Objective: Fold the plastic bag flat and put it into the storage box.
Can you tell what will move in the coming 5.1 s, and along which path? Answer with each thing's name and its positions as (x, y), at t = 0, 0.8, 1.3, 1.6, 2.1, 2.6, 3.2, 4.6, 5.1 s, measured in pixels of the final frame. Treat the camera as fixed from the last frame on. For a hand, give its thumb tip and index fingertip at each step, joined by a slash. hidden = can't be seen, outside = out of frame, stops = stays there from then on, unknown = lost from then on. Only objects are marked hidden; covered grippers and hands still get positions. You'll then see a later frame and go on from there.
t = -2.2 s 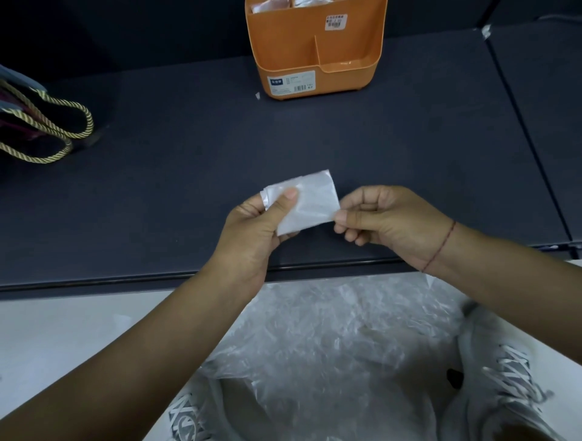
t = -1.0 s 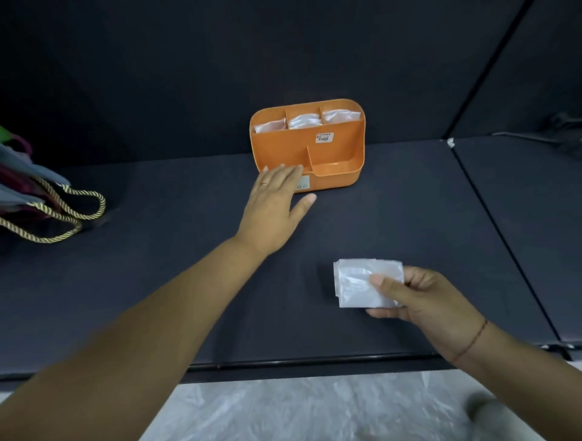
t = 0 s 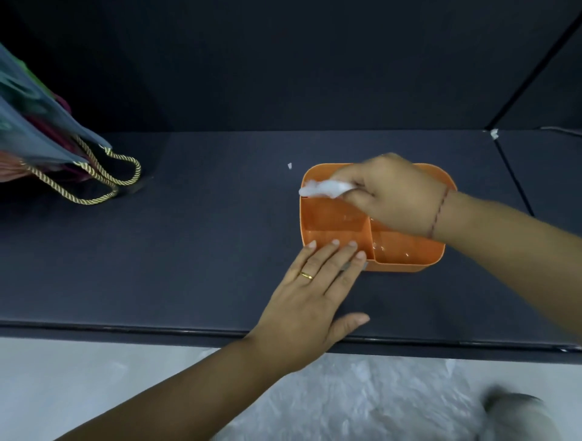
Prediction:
orange storage box: (375, 218) (378, 220) (375, 217) (375, 216) (373, 188) (357, 155) (359, 129) stops
folded translucent plastic bag: (329, 189) (331, 181) (329, 189) (327, 188) (325, 103) stops
clear plastic bag with handles: hidden hidden hidden hidden hidden (386, 397) (430, 390) (360, 294) (375, 281)
left hand: (365, 305)/(355, 251) (368, 307)/(357, 252) (369, 308)/(358, 251) (368, 312)/(362, 251) (358, 274)/(357, 220) (348, 218)/(347, 166) (357, 184)/(345, 140) (287, 255)/(291, 254) (353, 217)/(338, 196)
right hand: (335, 188)/(312, 189) (327, 178)/(321, 173) (329, 177)/(333, 178) (326, 173)/(331, 173) (398, 357)/(391, 360) (382, 371)/(379, 364) (406, 311)/(397, 302) (424, 241)/(433, 255) (446, 191)/(445, 237)

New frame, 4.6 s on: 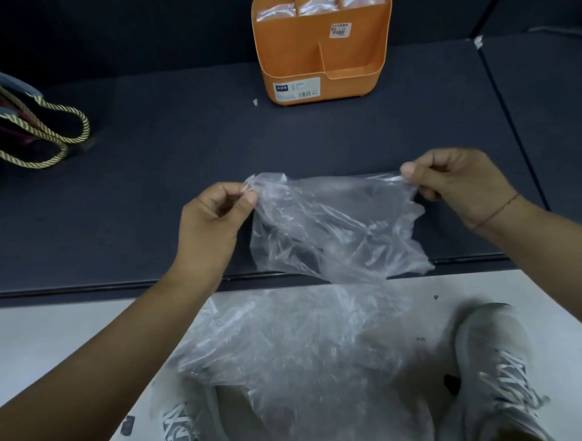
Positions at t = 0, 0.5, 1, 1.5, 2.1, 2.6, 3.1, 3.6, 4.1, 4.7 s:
clear plastic bag with handles: (335, 225) (348, 210) (328, 224) (322, 228) (289, 221) (304, 193) (312, 175) (300, 184) (303, 191) (314, 205)
left hand: (255, 194)/(258, 192) (312, 135)/(301, 121) (283, 185)/(282, 195) (301, 166)/(297, 181) (243, 161)/(243, 173) (226, 141)/(234, 148) (293, 204)/(303, 223) (251, 224)/(253, 229) (241, 220)/(242, 235) (264, 233)/(263, 249)
right hand: (398, 165)/(407, 178) (417, 101)/(417, 154) (360, 196)/(355, 189) (352, 150)/(347, 145) (399, 191)/(423, 217) (429, 134)/(429, 128) (344, 190)/(336, 165) (400, 210)/(394, 185) (442, 209)/(439, 180) (474, 228)/(465, 206)

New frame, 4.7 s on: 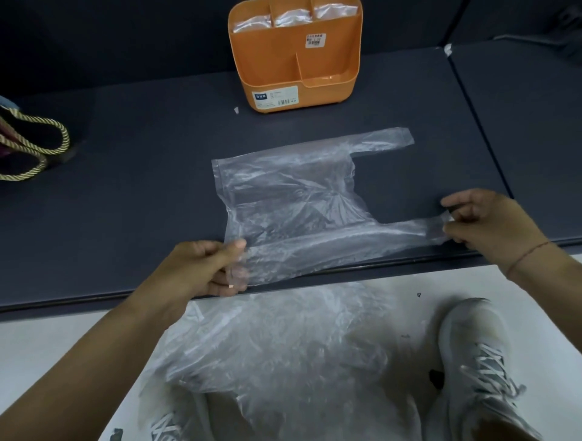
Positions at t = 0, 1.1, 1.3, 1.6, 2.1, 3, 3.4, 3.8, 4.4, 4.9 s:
clear plastic bag with handles: (296, 209) (291, 205) (298, 206) (306, 206) (291, 204) (294, 213) (296, 221) (290, 216) (296, 189) (290, 188)
left hand: (247, 239)/(247, 254) (267, 194)/(244, 162) (267, 201)/(243, 164) (274, 180)/(247, 141) (295, 200)/(267, 156) (256, 287)/(269, 266) (251, 289)/(254, 274) (220, 272)/(228, 268) (227, 171)/(224, 184) (279, 187)/(264, 153)
right hand: (449, 226)/(441, 206) (275, 216)/(277, 170) (337, 175)/(358, 139) (361, 143)/(378, 110) (299, 192)/(304, 154) (335, 276)/(329, 246) (355, 263)/(350, 259) (412, 227)/(412, 235) (411, 149)/(418, 160) (278, 177)/(276, 144)

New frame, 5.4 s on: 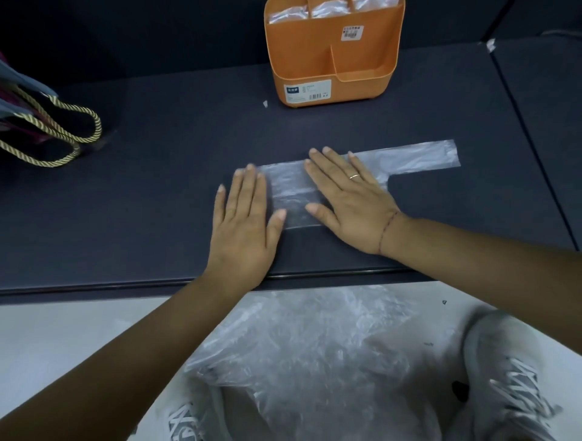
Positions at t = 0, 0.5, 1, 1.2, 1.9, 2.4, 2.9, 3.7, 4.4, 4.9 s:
clear plastic bag with handles: (314, 189) (325, 189) (327, 189) (329, 186) (328, 188) (330, 181) (331, 180) (340, 178) (354, 176) (361, 199)
left hand: (281, 207)/(256, 168) (292, 204)/(262, 161) (334, 236)/(327, 199) (327, 222)/(324, 199) (273, 214)/(280, 205) (257, 176)/(256, 187) (259, 170)/(245, 184) (314, 218)/(289, 168) (314, 218)/(290, 169) (300, 218)/(290, 171)
right hand: (307, 200)/(308, 156) (377, 190)/(383, 148) (372, 216)/(376, 213) (376, 209)/(379, 210) (375, 195)/(366, 195) (370, 153)/(377, 172) (371, 151)/(385, 155) (338, 210)/(350, 156) (430, 153)/(441, 153) (467, 203)/(461, 190)

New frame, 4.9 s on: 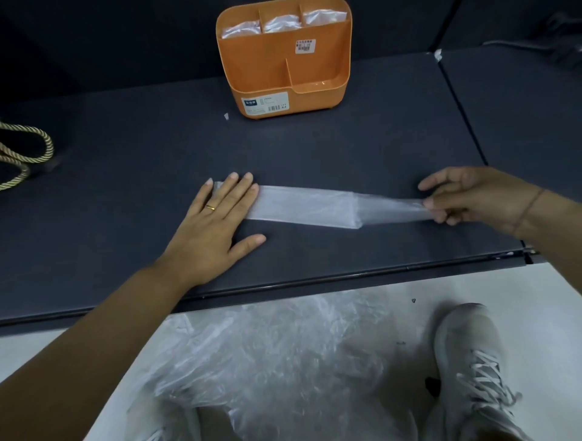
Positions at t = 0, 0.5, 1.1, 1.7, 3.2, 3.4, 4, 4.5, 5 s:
clear plastic bag with handles: (323, 207) (286, 205) (260, 213) (267, 217) (272, 228) (273, 231) (286, 230) (293, 243) (303, 232)
left hand: (263, 229)/(253, 182) (392, 204)/(359, 156) (239, 185)/(250, 181) (227, 177)/(239, 172) (246, 228)/(220, 193) (272, 240)/(261, 209) (306, 263)/(269, 214) (313, 273)/(271, 225) (242, 243)/(257, 254)
right hand: (422, 206)/(417, 193) (354, 180)/(346, 162) (303, 208)/(294, 193) (301, 231)/(309, 234) (283, 237)/(286, 233) (277, 232)/(282, 225) (285, 231)/(291, 232) (286, 259)/(303, 270) (306, 239)/(297, 246)

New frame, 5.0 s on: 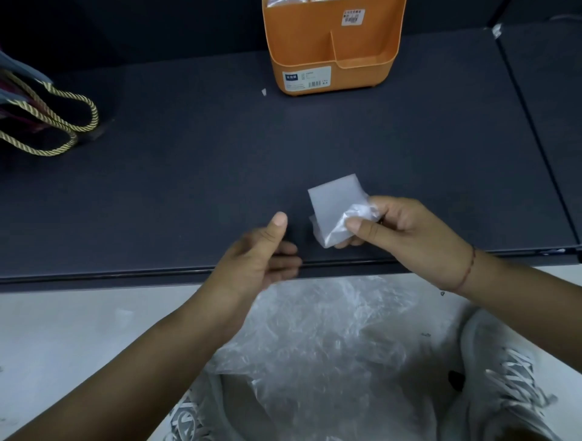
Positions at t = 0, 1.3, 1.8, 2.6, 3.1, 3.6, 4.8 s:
orange storage box: (334, 40) (334, 40) (334, 40) (334, 40) (336, 17) (344, 100) (346, 131)
clear plastic bag with handles: (342, 211) (342, 211) (342, 218) (345, 218) (397, 183) (396, 158) (300, 86)
left hand: (283, 217)/(291, 231) (315, 206)/(310, 191) (327, 201)/(333, 197) (322, 199)/(325, 193) (329, 84)/(317, 46) (339, 199)/(327, 158) (335, 227)/(324, 177)
right hand: (345, 218)/(334, 225) (349, 198)/(341, 204) (352, 215)/(344, 161) (356, 207)/(344, 206) (408, 177)/(398, 170) (410, 153)/(400, 145) (304, 62)/(312, 82)

